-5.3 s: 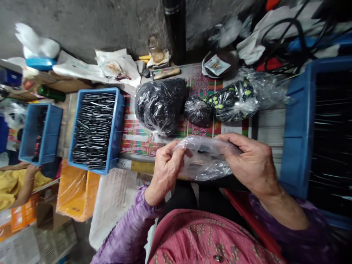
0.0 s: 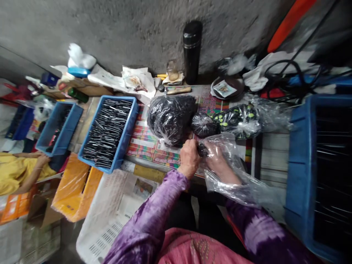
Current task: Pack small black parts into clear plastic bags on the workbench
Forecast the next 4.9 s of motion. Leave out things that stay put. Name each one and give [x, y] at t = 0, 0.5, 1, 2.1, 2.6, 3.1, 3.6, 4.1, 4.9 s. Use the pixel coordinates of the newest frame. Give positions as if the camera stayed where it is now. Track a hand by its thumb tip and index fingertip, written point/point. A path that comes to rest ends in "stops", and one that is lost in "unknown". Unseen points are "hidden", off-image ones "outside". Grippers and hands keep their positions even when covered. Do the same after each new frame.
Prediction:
empty clear plastic bag: [228, 167] [227, 166] [227, 166] [213, 171] [214, 166] [195, 165] [198, 162] [197, 162] [191, 164]
handful of black parts with green dots: [203, 150] [206, 155] [211, 157] hidden [239, 185] [261, 187] [241, 166] [238, 166] [238, 166]
left hand: [194, 148]/[198, 146] [200, 145]/[203, 145] [198, 147]/[196, 150] [187, 142]/[186, 147] [177, 140]/[176, 145] [166, 150]/[163, 147] [200, 174]/[193, 163] [201, 179]/[199, 171] [186, 168]/[186, 169]
right hand: [200, 151]/[201, 144] [196, 160]/[199, 144] [208, 143]/[201, 154] unknown

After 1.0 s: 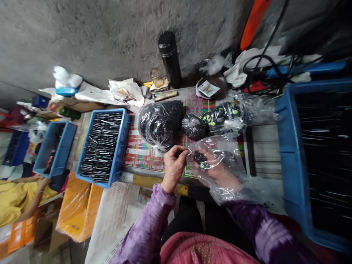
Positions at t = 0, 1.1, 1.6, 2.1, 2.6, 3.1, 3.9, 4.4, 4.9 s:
empty clear plastic bag: [219, 166] [208, 172] [208, 167] [191, 168] [192, 165] [192, 165] [186, 167] [190, 167] [188, 164]
handful of black parts with green dots: [202, 160] hidden [231, 185] [252, 184] [233, 164] [230, 165] stops
left hand: [189, 151]/[188, 153] [179, 146]/[180, 152] [170, 145]/[170, 150] [160, 157]/[158, 153] [195, 177]/[188, 167] [198, 181]/[195, 173] [181, 173]/[182, 174] [182, 171]/[182, 174] [183, 169]/[183, 172]

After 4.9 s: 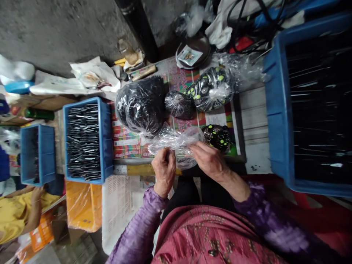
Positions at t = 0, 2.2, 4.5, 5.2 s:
empty clear plastic bag: [177, 145] [181, 151] [219, 143] [190, 142]
left hand: [172, 151]/[173, 155] [165, 140]/[163, 148] [206, 146]/[208, 146] [161, 143]/[159, 144]

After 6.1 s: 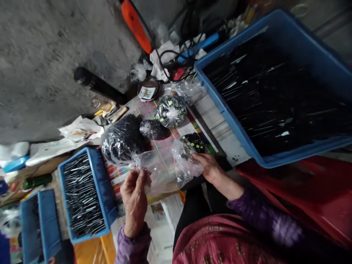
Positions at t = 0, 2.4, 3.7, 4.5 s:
empty clear plastic bag: [168, 167] [170, 171] [167, 176] [169, 172]
left hand: [146, 170]/[145, 174] [150, 168]/[147, 159] [143, 165]/[140, 167] [150, 173]/[143, 166]
right hand: [190, 153]/[192, 159] [192, 156]/[196, 163] [190, 163]/[194, 172] [188, 165]/[192, 173]

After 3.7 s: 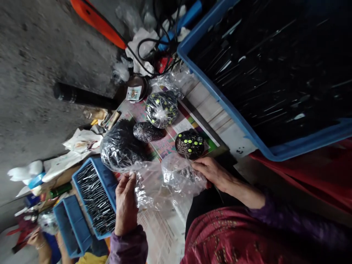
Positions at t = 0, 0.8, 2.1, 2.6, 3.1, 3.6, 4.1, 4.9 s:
empty clear plastic bag: [165, 182] [169, 176] [173, 182] [173, 184] [172, 179] [176, 189] [177, 192] [177, 192]
small knotted bag of black parts: [149, 131] [149, 131] [149, 131] [147, 131] [158, 141] [172, 142] [169, 158] [159, 158]
left hand: [138, 175]/[137, 175] [150, 178]/[143, 171] [163, 184]/[168, 185] [162, 185]/[169, 189] [163, 180]/[168, 176] [168, 188]/[166, 169] [172, 176]/[163, 162] [161, 169]/[160, 159]
right hand: [189, 164]/[194, 172] [187, 167]/[192, 172] [166, 147]/[167, 141] [148, 132]/[150, 129] [161, 138]/[166, 139] [176, 140]/[180, 140] [181, 156]/[178, 157] [166, 162]/[170, 167]

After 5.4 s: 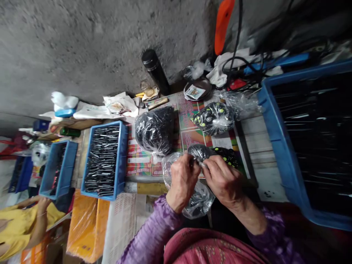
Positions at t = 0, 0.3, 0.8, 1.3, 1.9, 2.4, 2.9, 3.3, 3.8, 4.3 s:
small knotted bag of black parts: [200, 155] [195, 155] [189, 147] [192, 143] [189, 143] [190, 144] [191, 145] [190, 145] [190, 145] [184, 146]
left hand: [193, 162]/[195, 163] [191, 163]/[193, 160] [189, 155]/[191, 155] [189, 150]/[191, 148] [187, 149]/[184, 144] [188, 149]/[191, 146] [188, 147]/[189, 144] [190, 155]/[195, 149] [187, 157]/[188, 152] [183, 156]/[180, 151]
right hand: [204, 162]/[203, 165] [201, 160]/[201, 163] [196, 153]/[191, 151] [195, 149]/[191, 149] [194, 149]/[189, 148] [195, 147]/[192, 149] [197, 148]/[194, 146] [197, 150]/[197, 148] [197, 153]/[194, 152] [195, 147]/[189, 147]

